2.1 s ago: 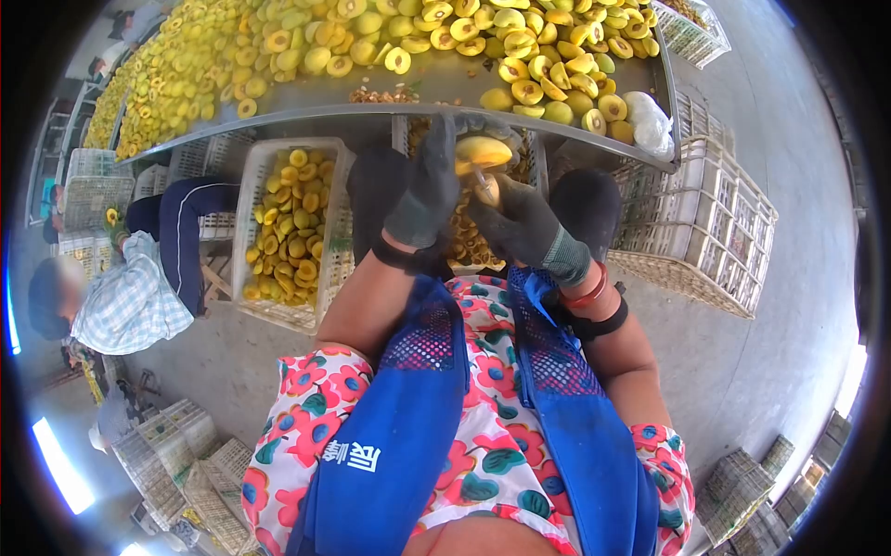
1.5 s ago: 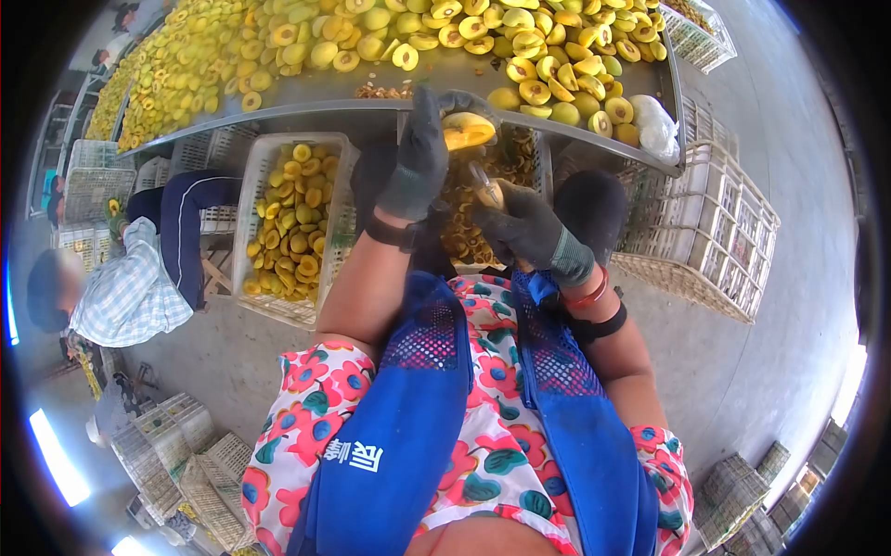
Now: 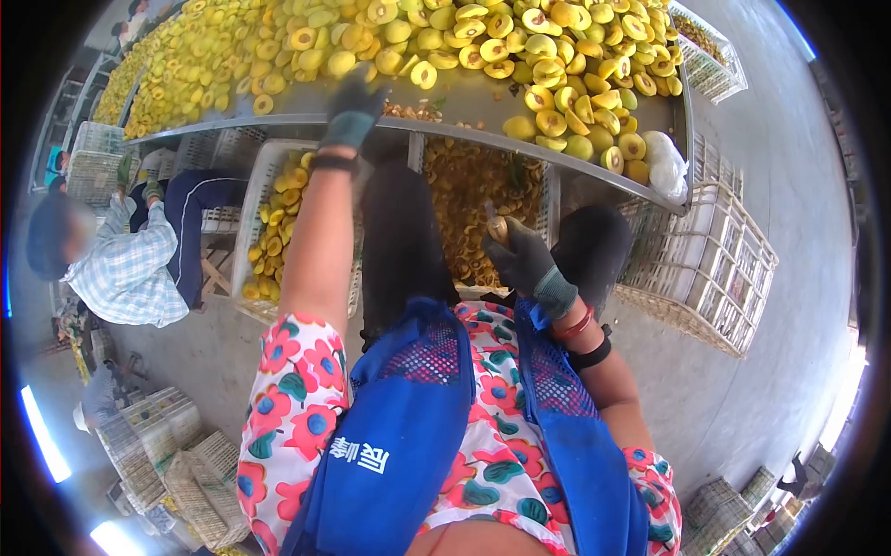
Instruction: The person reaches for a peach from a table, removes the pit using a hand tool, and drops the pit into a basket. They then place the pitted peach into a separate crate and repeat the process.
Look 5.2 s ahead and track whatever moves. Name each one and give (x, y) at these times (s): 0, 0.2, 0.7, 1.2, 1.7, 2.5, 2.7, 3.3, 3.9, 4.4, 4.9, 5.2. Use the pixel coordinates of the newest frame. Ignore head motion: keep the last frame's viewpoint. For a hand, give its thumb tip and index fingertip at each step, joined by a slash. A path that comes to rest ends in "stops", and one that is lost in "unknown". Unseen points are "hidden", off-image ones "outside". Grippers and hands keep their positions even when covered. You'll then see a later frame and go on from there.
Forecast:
wooden-handled pitting tool: (496, 225) (506, 220) (518, 198) (516, 206) (504, 226) (492, 239) (490, 246) (468, 240) (494, 206) (502, 205) (502, 203) (511, 203)
yellow peach half: (423, 75) (426, 69) (476, 82) (505, 190) (503, 203) (499, 213) (501, 225) (466, 208) hidden hidden hidden hidden
yellow peach half: hidden hidden hidden (440, 62) (440, 62) (440, 62) (440, 62) (440, 62) (440, 62) (467, 79) (506, 104) (494, 184)
left hand: (386, 81)/(364, 62) (433, 81)/(412, 58) (481, 75)/(482, 69) (488, 163)/(512, 153) (471, 168)/(518, 176) (490, 172)/(519, 197) (507, 194)/(519, 215) (461, 161)/(494, 192) (412, 70)/(396, 55) (473, 84)/(458, 63) (510, 109)/(500, 86) (501, 182)/(493, 167)
right hand: (487, 243)/(494, 238) (496, 236)/(506, 235) (503, 215)/(516, 210) (497, 224)/(512, 206) (485, 258)/(478, 254) (477, 259)/(473, 259) (473, 264)/(471, 264) (456, 266)/(457, 263) (484, 221)/(493, 222) (493, 219)/(502, 216) stops

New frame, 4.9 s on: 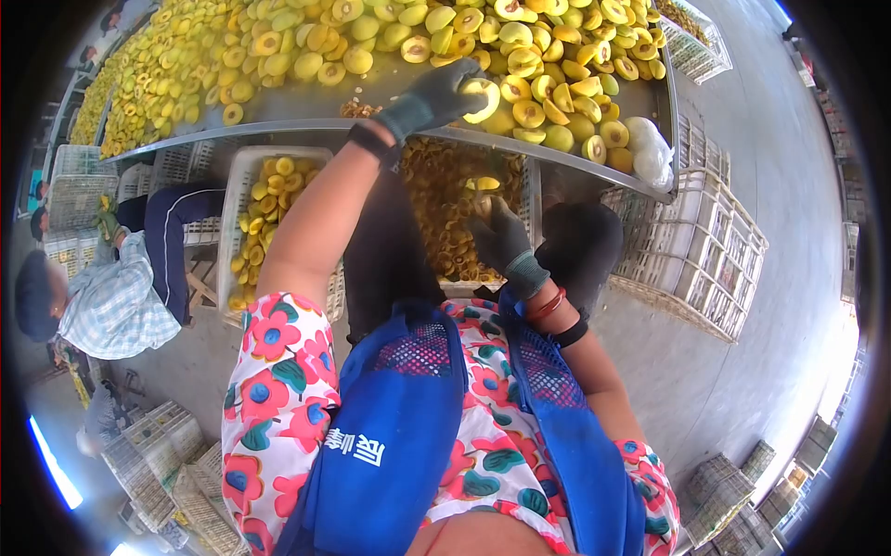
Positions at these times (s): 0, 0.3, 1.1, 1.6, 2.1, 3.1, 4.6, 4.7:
wooden-handled pitting tool: (480, 203) (489, 205) (493, 210) (493, 225) (491, 241) (471, 240) (460, 253) (460, 254)
yellow peach half: (479, 100) (469, 188) (460, 210) (466, 242) (454, 227) stops
left hand: (484, 106)/(472, 80) (476, 185)/(468, 168) (474, 221)/(467, 189) (463, 228)/(472, 203) (440, 209)/(464, 205) (450, 197)/(474, 211) (428, 201)/(468, 202) (428, 203)/(469, 204)
right hand: (471, 220)/(480, 212) (474, 221)/(474, 217) (483, 229)/(484, 212) (481, 236)/(486, 203) (471, 245)/(479, 225) (459, 260)/(463, 243) (449, 283)/(444, 282) (447, 283)/(443, 279)

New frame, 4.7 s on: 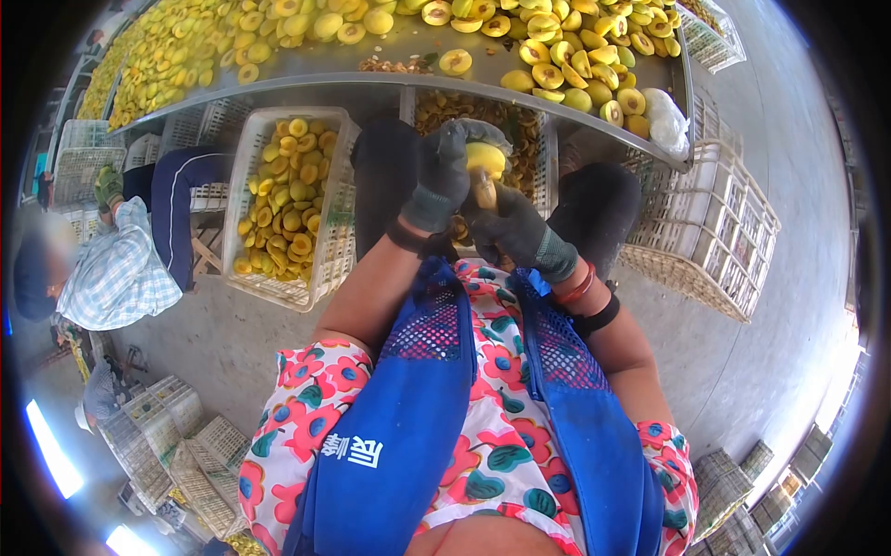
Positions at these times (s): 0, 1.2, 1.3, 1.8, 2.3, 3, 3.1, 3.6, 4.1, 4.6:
wooden-handled pitting tool: (483, 189) (480, 208) (479, 207) (471, 216) (495, 166) (516, 147) (510, 140) (516, 159) (500, 168) (496, 159)
yellow peach half: (483, 160) (482, 174) (484, 175) (480, 184) hidden hidden hidden hidden hidden hidden
yellow peach half: (455, 63) (455, 63) (455, 63) (455, 63) (455, 63) (465, 54) (463, 73) (501, 123) (495, 130) (472, 118)
left hand: (455, 126)/(493, 138) (469, 152)/(496, 156) (474, 146)/(494, 156) (478, 161)/(487, 160) (317, 66)/(297, 61) (476, 52)/(476, 52) (472, 64)/(479, 69) (503, 119)/(512, 108) (491, 129)/(498, 109) (447, 101)/(479, 94)
right hand: (469, 218)/(465, 216) (470, 235)/(468, 230) (464, 236)/(462, 230) (475, 240)/(469, 242) (482, 185)/(481, 188) (496, 168)/(500, 161) (489, 164)/(495, 156) (490, 181)/(494, 169) (483, 194)/(480, 198) (478, 186)/(480, 177)

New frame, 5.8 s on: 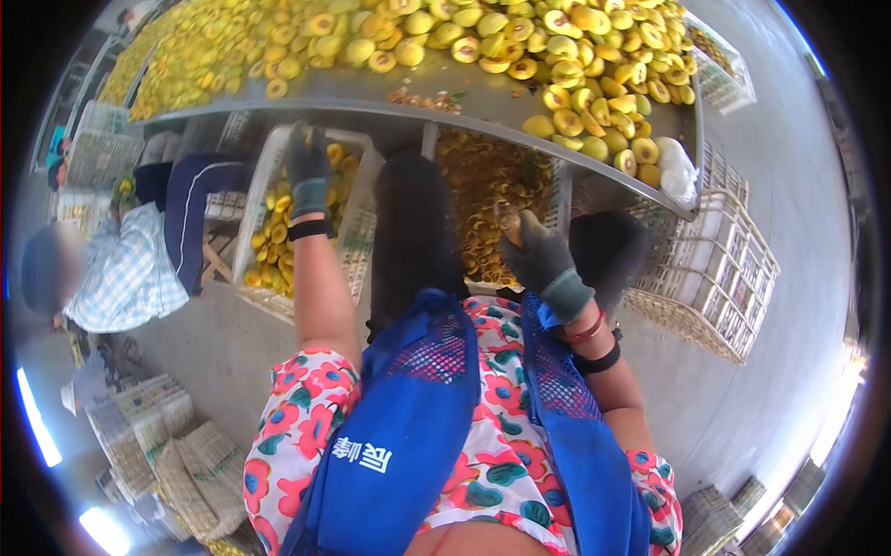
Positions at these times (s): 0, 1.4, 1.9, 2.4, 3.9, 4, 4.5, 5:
wooden-handled pitting tool: (510, 224) (604, 172) (547, 212) (531, 220) (517, 215) (509, 210) (503, 222) (516, 217)
yellow peach half: hidden (567, 154) (535, 186) (534, 195) (486, 168) (493, 173) (311, 139) hidden
left hand: (322, 127)/(306, 123) (575, 158)/(576, 134) (515, 153)/(541, 156) (511, 161)/(542, 172) (476, 143)/(488, 139) (486, 150)/(501, 150) (327, 128)/(309, 122) (493, 69)/(489, 30)
right hand: (505, 235)/(519, 228) (577, 174)/(577, 170) (529, 226)/(546, 213) (515, 234)/(522, 225) (502, 238)/(502, 228) (488, 229)/(496, 212) (495, 233)/(510, 224) (505, 233)/(522, 226)

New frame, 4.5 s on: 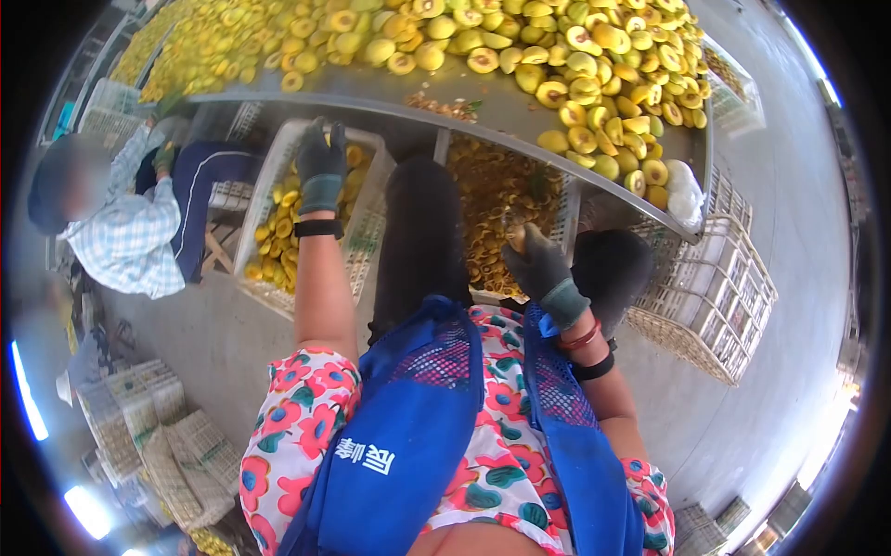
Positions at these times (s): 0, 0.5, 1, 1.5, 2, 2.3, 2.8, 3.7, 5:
wooden-handled pitting tool: (515, 235) (528, 231) (529, 233) (604, 201) (594, 207) (591, 210) (565, 214) (544, 234) (524, 232)
yellow peach half: hidden hidden (512, 79) (557, 147) (547, 201) (545, 202) (527, 192) (539, 202) (411, 142)
left hand: (344, 127)/(327, 119) (513, 80)/(511, 41) (509, 90)/(510, 61) (555, 183)/(549, 93) (547, 207)/(542, 162) (547, 214)/(547, 177) (524, 189)/(524, 157) (539, 210)/(535, 172) (399, 131)/(409, 120)
right hand: (506, 245)/(521, 238) (516, 246)/(533, 240) (521, 244)/(534, 240) (577, 203)/(575, 196) (563, 219)/(574, 206) (561, 212)/(577, 205) (542, 229)/(556, 216) (525, 253)/(518, 257) (512, 244)/(505, 248)

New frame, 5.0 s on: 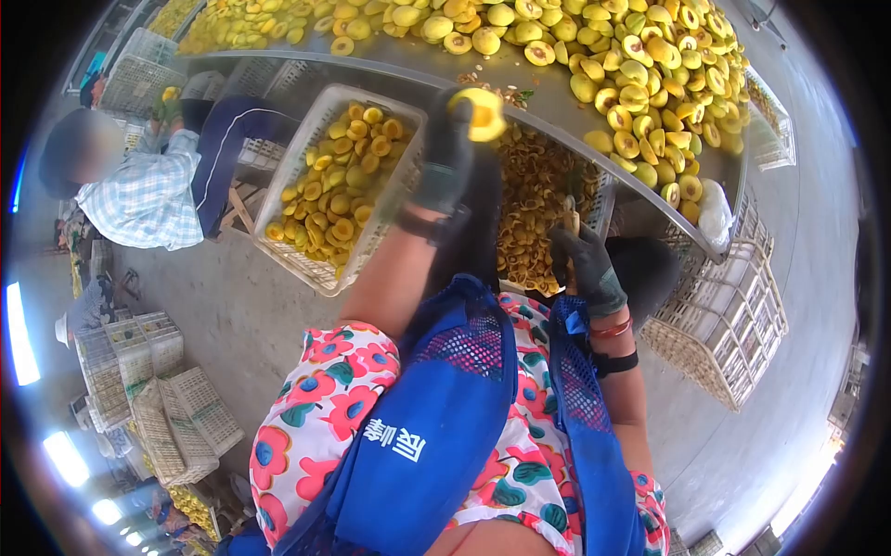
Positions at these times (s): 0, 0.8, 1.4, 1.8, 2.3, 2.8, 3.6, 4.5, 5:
wooden-handled pitting tool: (571, 221) (584, 211) (596, 189) (593, 204) (596, 218) (594, 221) (590, 234) (570, 221) (563, 223)
yellow peach half: (539, 53) (545, 52) (554, 93) (580, 165) (594, 181) (591, 184) (589, 196) (371, 111) hidden
left hand: (470, 100)/(476, 93) (546, 56)/(548, 33) (569, 93)/(564, 81) (595, 152)/(595, 146) (605, 182)/(608, 160) (600, 192)/(603, 163) (597, 204)/(608, 178) (374, 101)/(376, 102) (492, 50)/(477, 39)
right hand: (558, 231)/(550, 235) (572, 217)/(568, 226) (579, 198)/(581, 196) (574, 217)/(581, 208) (577, 235)/(576, 225) (576, 235)/(569, 231) (577, 248)/(569, 253) (554, 226)/(553, 224) (548, 234)/(551, 234)

